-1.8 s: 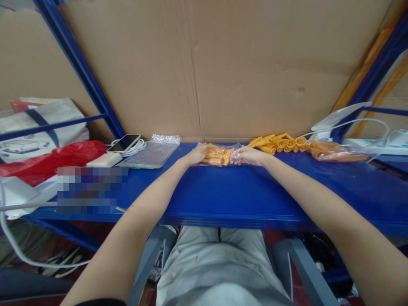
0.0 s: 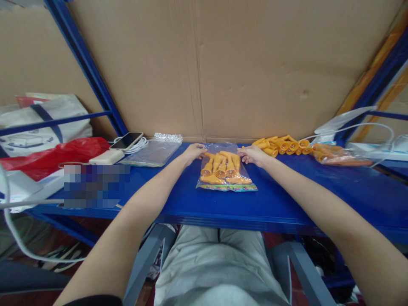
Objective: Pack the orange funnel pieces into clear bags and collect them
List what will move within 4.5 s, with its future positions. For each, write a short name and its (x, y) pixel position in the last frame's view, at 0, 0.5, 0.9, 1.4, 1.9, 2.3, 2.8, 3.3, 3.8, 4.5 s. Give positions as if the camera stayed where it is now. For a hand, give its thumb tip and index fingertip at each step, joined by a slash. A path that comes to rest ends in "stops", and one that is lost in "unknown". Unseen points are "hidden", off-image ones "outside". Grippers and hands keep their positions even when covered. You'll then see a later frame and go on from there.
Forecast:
clear bag full of orange funnel pieces: (223, 167) (225, 168) (224, 171) (223, 170) (222, 169) (221, 170) (218, 169) (214, 170) (218, 169) (224, 166)
left hand: (207, 150)/(205, 148) (209, 152)/(206, 150) (206, 154)/(209, 152) (201, 153)/(206, 158) (204, 154)/(206, 159) (205, 153)/(206, 155) (203, 152)/(204, 154) (202, 152)/(209, 153) (210, 148)/(219, 144) (211, 144)/(217, 142)
right hand: (236, 150)/(238, 152) (237, 153)/(238, 151) (239, 155)/(239, 151) (243, 156)/(242, 157) (240, 153)/(236, 158) (242, 155)/(236, 159) (241, 157)/(239, 163) (228, 154)/(236, 157) (226, 157)/(228, 159) (227, 153)/(226, 152)

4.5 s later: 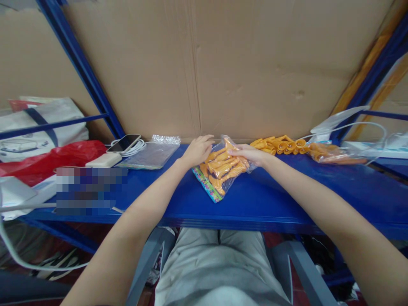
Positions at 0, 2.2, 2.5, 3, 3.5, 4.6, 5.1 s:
clear bag full of orange funnel pieces: (222, 167) (360, 149) (361, 150) (356, 151) (355, 151) (350, 151) (350, 151)
left hand: (210, 145)/(215, 143) (202, 147)/(204, 145) (203, 148)/(205, 146) (204, 149)/(206, 148) (203, 151)/(205, 148) (181, 153)/(178, 153) (180, 152)/(176, 147)
right hand: (225, 154)/(224, 153) (346, 145)/(382, 143) (335, 141)/(360, 136) (314, 150)/(321, 144) (317, 150)/(321, 145) (254, 154)/(245, 152) (253, 152)/(248, 150)

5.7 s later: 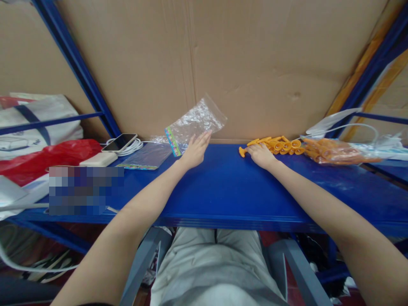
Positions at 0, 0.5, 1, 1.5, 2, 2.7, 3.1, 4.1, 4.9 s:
clear bag with colorful header: (196, 126) (203, 146) (203, 146) (203, 146) (202, 152) stops
orange funnel piece: (249, 150) (248, 150) (248, 156) (244, 152) (247, 154) (243, 150) (238, 153) (238, 158) (244, 160)
left hand: (200, 151)/(212, 136) (210, 161)/(217, 153) (212, 161)/(214, 155) (214, 161)/(215, 156) (210, 157)/(206, 151) unknown
right hand: (250, 151)/(245, 150) (251, 151)/(244, 148) (248, 152)/(245, 150) (245, 157)/(241, 156) (252, 156)/(252, 158) (246, 154)/(245, 154) (240, 150)/(235, 153) (235, 155)/(231, 153) (243, 164)/(250, 167)

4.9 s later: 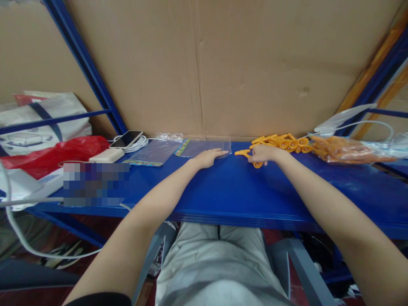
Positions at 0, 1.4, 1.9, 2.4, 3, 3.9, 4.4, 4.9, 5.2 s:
clear bag with colorful header: (205, 148) (204, 149) (207, 148) (212, 149) (219, 150) (226, 154) (232, 154) stops
orange funnel piece: (249, 157) (240, 154) (240, 149) (237, 152) (230, 153) (226, 155) (226, 153) (223, 153) (221, 154)
left hand: (210, 158)/(227, 152) (218, 159)/(224, 159) (220, 157)/(226, 155) (225, 158)/(235, 155) (192, 149)/(194, 144) (202, 150)/(205, 144) (207, 154)/(211, 146) (209, 153)/(212, 145) (209, 151)/(211, 144)
right hand: (248, 162)/(254, 165) (242, 158)/(244, 157) (247, 152)/(245, 150) (238, 154)/(238, 154) (236, 154)/(235, 154) (233, 158)/(230, 156) (232, 156)/(233, 158) (230, 157)/(229, 155) (230, 159)/(226, 155)

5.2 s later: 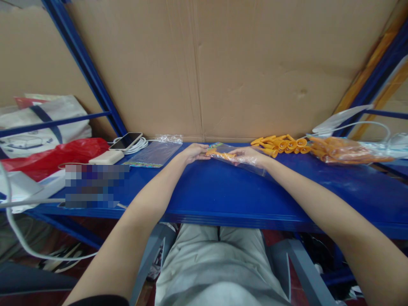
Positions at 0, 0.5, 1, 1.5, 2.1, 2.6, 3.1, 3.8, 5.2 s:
clear bag with colorful header: (233, 157) (231, 156) (216, 151) (213, 152) (216, 152) (217, 153) (228, 156) (233, 158) (229, 159)
orange funnel piece: (220, 156) (217, 159) (205, 156) (205, 156) (205, 156) (205, 156) (217, 161) (221, 163) (217, 164)
orange funnel piece: hidden hidden (258, 147) (262, 149) (259, 147) (245, 150) (230, 153) (227, 154) (220, 152)
left hand: (209, 152)/(210, 145) (211, 154)/(215, 148) (200, 150)/(199, 143) (196, 152)/(194, 141) (202, 149)/(200, 145) (204, 150)/(202, 145) (217, 154)/(215, 149) (213, 143)/(218, 143) (213, 156)/(215, 147)
right hand: (229, 161)/(225, 156) (230, 165)/(224, 160) (254, 146)/(251, 146) (260, 149)/(264, 145) (259, 149)/(261, 147) (250, 151)/(248, 149) (234, 155)/(234, 157) (232, 155)/(233, 157) (230, 158)/(229, 157)

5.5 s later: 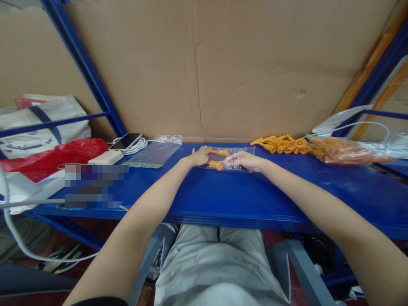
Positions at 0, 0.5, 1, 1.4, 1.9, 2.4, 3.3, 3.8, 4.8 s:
clear bag with colorful header: (229, 159) (227, 160) (227, 160) (224, 157) (215, 153) (214, 153) (215, 153) (215, 154) (220, 160)
orange funnel piece: (214, 165) (213, 165) (213, 165) (211, 162) (203, 159) (202, 159) (202, 159) (202, 159) (207, 164)
orange funnel piece: (219, 152) (217, 152) (218, 152) (215, 150) (208, 149) (206, 149) (206, 149) (206, 149) (212, 154)
orange funnel piece: hidden hidden hidden hidden hidden (247, 154) (250, 157) (244, 145) (231, 153)
left hand: (207, 155)/(210, 148) (213, 154)/(211, 148) (214, 154)/(213, 149) (209, 152)/(209, 147) (201, 150)/(200, 145) (200, 150)/(199, 145) (201, 150)/(199, 145) (201, 151)/(200, 146) (209, 148)/(210, 155)
right hand: (226, 166)/(224, 163) (229, 157)/(225, 153) (228, 160)/(221, 154) (242, 145)/(238, 146) (261, 151)/(263, 145) (259, 145)/(254, 144) (252, 153)/(243, 153) (250, 145)/(247, 144) (237, 156)/(236, 154)

